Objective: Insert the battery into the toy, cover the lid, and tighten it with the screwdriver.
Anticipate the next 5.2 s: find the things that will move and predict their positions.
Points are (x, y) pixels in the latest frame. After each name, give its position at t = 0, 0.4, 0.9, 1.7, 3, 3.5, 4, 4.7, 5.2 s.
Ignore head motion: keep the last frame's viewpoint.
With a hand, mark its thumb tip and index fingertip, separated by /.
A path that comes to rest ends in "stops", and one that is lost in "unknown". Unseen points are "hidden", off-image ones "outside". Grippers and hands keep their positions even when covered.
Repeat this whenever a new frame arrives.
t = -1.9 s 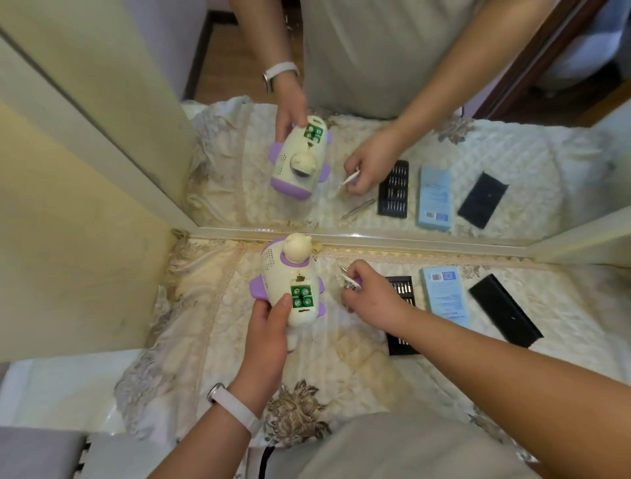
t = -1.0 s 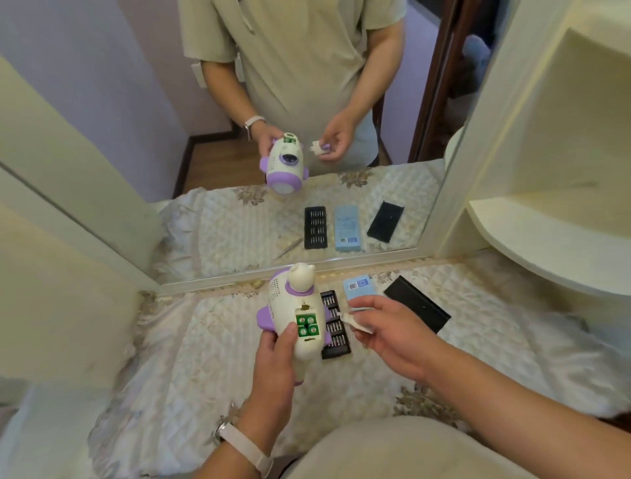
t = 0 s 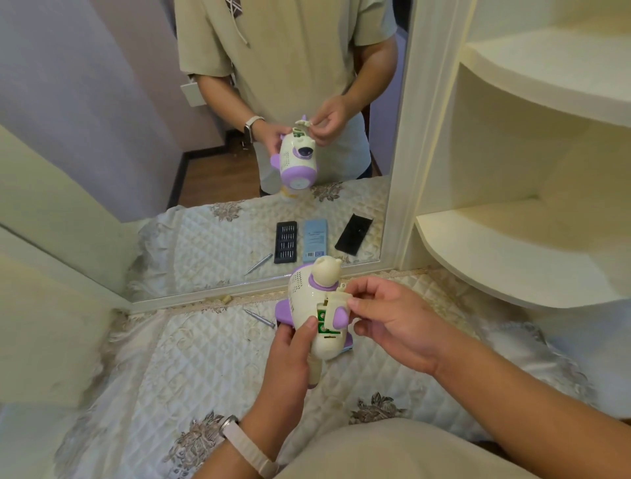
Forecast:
white and purple bubble gun toy: (315, 306) (313, 294) (312, 289) (314, 276) (318, 284) (319, 289) (319, 286) (312, 291) (280, 325)
white battery cover with purple fin: (338, 312) (334, 306) (328, 307) (336, 304) (341, 302) (340, 312) (336, 314) (327, 318) (307, 352)
left hand: (316, 321)/(321, 315) (316, 308)/(319, 304) (329, 302)/(318, 298) (323, 302)/(305, 278) (335, 301)/(316, 282) (335, 311)/(322, 290) (329, 304)/(315, 284) (325, 307)/(318, 293) (302, 340)/(274, 332)
right hand: (346, 303)/(342, 296) (340, 297)/(335, 293) (332, 295)/(330, 291) (337, 289)/(336, 251) (344, 291)/(343, 282) (342, 302)/(347, 290) (337, 303)/(339, 264) (327, 305)/(331, 278) (363, 327)/(361, 324)

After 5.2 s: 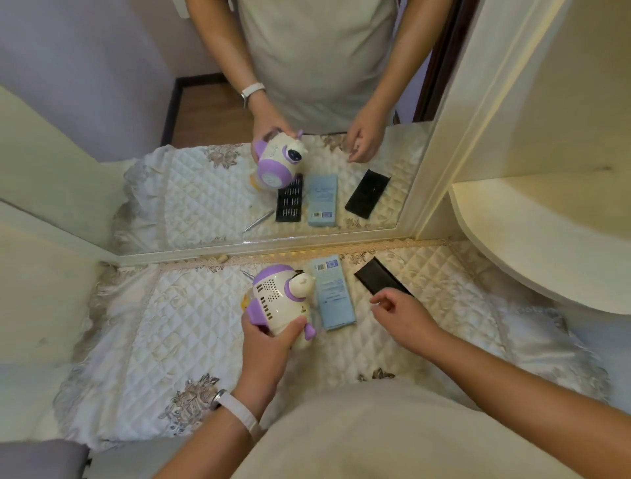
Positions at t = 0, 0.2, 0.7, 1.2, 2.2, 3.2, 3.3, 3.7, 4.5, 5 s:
white and purple bubble gun toy: (279, 300) (257, 308) (241, 314) (236, 315) stops
white battery cover with purple fin: (308, 329) (287, 332) (268, 338) (268, 338) (268, 338) hidden hidden hidden hidden hidden
silver screwdriver: (247, 275) (247, 275) (247, 275) (247, 275) (263, 278) (367, 279) (379, 276) (383, 274) (392, 281) (385, 279)
left hand: (304, 319)/(272, 305) (281, 322)/(246, 313) (266, 328)/(231, 320) (218, 288)/(216, 282) (261, 283)/(262, 280) (366, 271)/(363, 272) (375, 270)/(373, 266) (390, 277)/(390, 256) (390, 278)/(389, 267) (375, 271)/(384, 265)
right hand: (372, 306)/(369, 302) (399, 299)/(398, 295) (395, 291)/(397, 296) (397, 295)/(399, 294) (396, 296)/(397, 302) (412, 308)/(410, 303) (417, 310)/(419, 306) (460, 310)/(472, 301) (477, 305)/(472, 277) (468, 302)/(468, 280)

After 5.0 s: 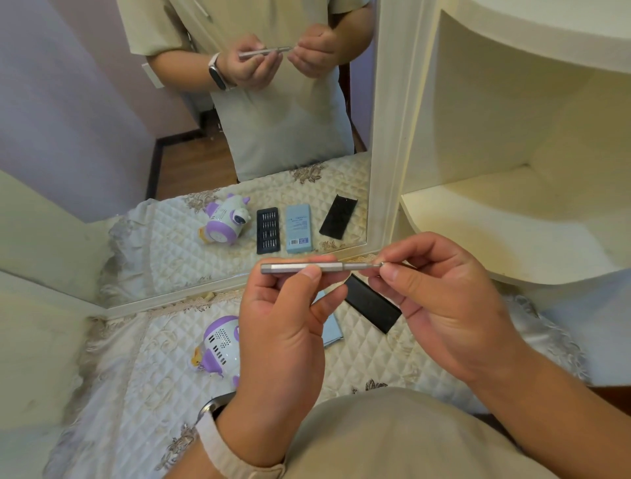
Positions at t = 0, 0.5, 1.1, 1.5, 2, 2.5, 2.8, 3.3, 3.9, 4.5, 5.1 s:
white and purple bubble gun toy: (221, 348) (221, 348) (221, 348) (221, 348) (221, 348) (221, 348) (221, 348) (221, 348) (227, 349) (212, 324) (107, 272)
white battery cover with purple fin: hidden hidden hidden hidden hidden hidden hidden hidden (258, 364) (242, 343) (158, 311)
silver screwdriver: (318, 268) (326, 267) (330, 271) (328, 273) (313, 261) (358, 288) (347, 311) (338, 318) (332, 324) (278, 324) (166, 283)
tiny metal screw: (381, 264) (384, 263) (385, 270) (382, 280) hidden hidden hidden (301, 325) (297, 327) (238, 326) (101, 287)
left hand: (316, 266)/(317, 257) (328, 264)/(325, 254) (348, 267)/(339, 261) (340, 271)/(332, 263) (328, 265)/(325, 256) (351, 305)/(358, 302) (341, 319)/(345, 315) (285, 329)/(279, 314) (246, 355)/(213, 353) (218, 332)/(209, 323) (95, 298)/(112, 263)
right hand: (389, 277)/(387, 261) (381, 270)/(395, 258) (386, 274)/(390, 256) (384, 283)/(379, 261) (368, 301)/(365, 265) (350, 273)/(343, 272) (339, 314)/(344, 317) (339, 321)/(341, 326) (329, 326)/(329, 330) (273, 330)/(266, 333) (149, 302)/(141, 296)

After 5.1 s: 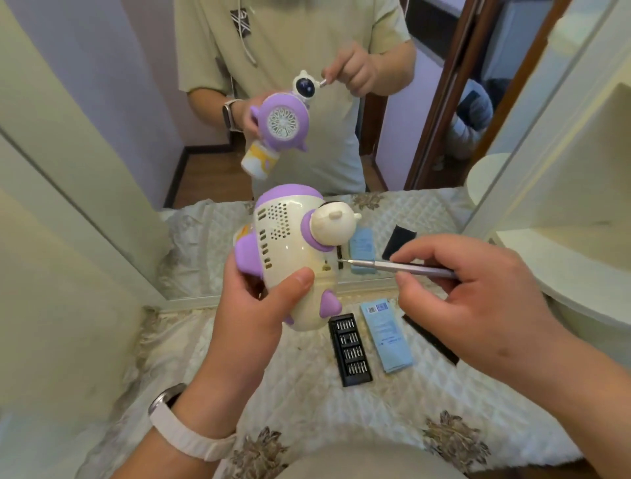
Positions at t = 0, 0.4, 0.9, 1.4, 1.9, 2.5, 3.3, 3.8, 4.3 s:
white and purple bubble gun toy: (294, 252) (287, 237) (297, 252) (297, 250) (296, 248) (294, 252) (291, 257) stops
white battery cover with purple fin: (328, 298) (331, 291) (336, 305) (339, 307) (339, 306) (336, 309) (334, 313) stops
silver screwdriver: (399, 267) (405, 256) (404, 272) (411, 271) (409, 268) (401, 269) (398, 272) (397, 276) (393, 278)
tiny metal screw: (341, 261) (338, 249) (338, 267) (347, 269) (344, 268) (339, 270) (337, 275) stops
left hand: (303, 273)/(281, 246) (302, 266)/(273, 228) (317, 285)/(282, 237) (339, 285)/(282, 230) (324, 290)/(281, 228) (333, 285)/(277, 232) (320, 290)/(271, 234) (315, 295)/(274, 241) (315, 289)/(270, 237)
right hand: (400, 280)/(389, 274) (404, 273)/(392, 267) (400, 285)/(388, 279) (407, 287)/(406, 282) (397, 281)/(396, 264) (395, 287)/(394, 271) (398, 289)/(395, 283) (395, 292)/(395, 282) (395, 295)/(392, 283)

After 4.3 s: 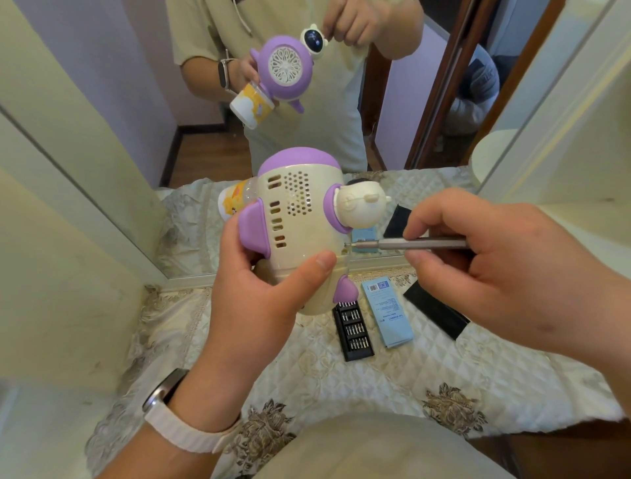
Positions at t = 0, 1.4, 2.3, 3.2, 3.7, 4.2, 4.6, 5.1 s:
white and purple bubble gun toy: (302, 225) (302, 227) (299, 235) (304, 242) (305, 246) (302, 249) stops
white battery cover with purple fin: (343, 285) (345, 283) (343, 292) (347, 298) (348, 300) stops
silver screwdriver: (409, 244) (401, 240) (395, 249) (404, 257) (404, 260) (402, 263) stops
left hand: (328, 256)/(278, 206) (327, 253)/(280, 211) (324, 264)/(278, 218) (328, 270)/(283, 226) (329, 274)/(286, 229) (324, 276)/(283, 232) (327, 270)/(285, 232) (328, 276)/(286, 231)
right hand: (411, 260)/(408, 249) (394, 245)/(395, 241) (401, 245)/(412, 257) (404, 263)/(414, 265) (401, 268)/(411, 265) (400, 280)/(409, 269) (404, 285)/(396, 250) (412, 276)/(406, 263)

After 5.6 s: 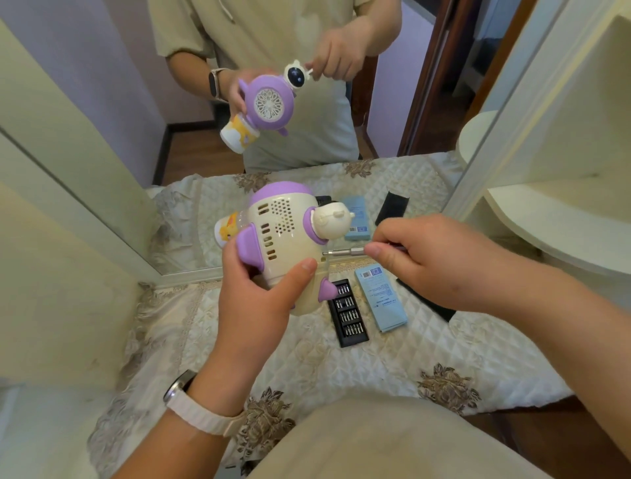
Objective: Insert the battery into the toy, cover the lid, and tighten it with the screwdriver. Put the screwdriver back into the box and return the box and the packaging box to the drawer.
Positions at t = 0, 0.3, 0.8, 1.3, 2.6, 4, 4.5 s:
white and purple bubble gun toy: (284, 245) (290, 272) (299, 319) (296, 327) stops
white battery cover with purple fin: (325, 286) (326, 301) (331, 332) (328, 337) stops
silver screwdriver: (361, 251) (384, 242) (425, 268) (411, 281) (376, 318) hidden hidden
left hand: (309, 263)/(268, 232) (313, 280)/(276, 262) (321, 319)/(290, 320) (327, 336)/(302, 331) (377, 327)/(380, 320) (338, 326)/(330, 318) (346, 328)/(334, 316)
right hand: (366, 244)/(379, 259) (393, 237)/(398, 255) (437, 270)/(438, 281) (420, 285)/(425, 293) (389, 284)/(389, 287) (345, 299)/(347, 302) (344, 301)/(347, 292)

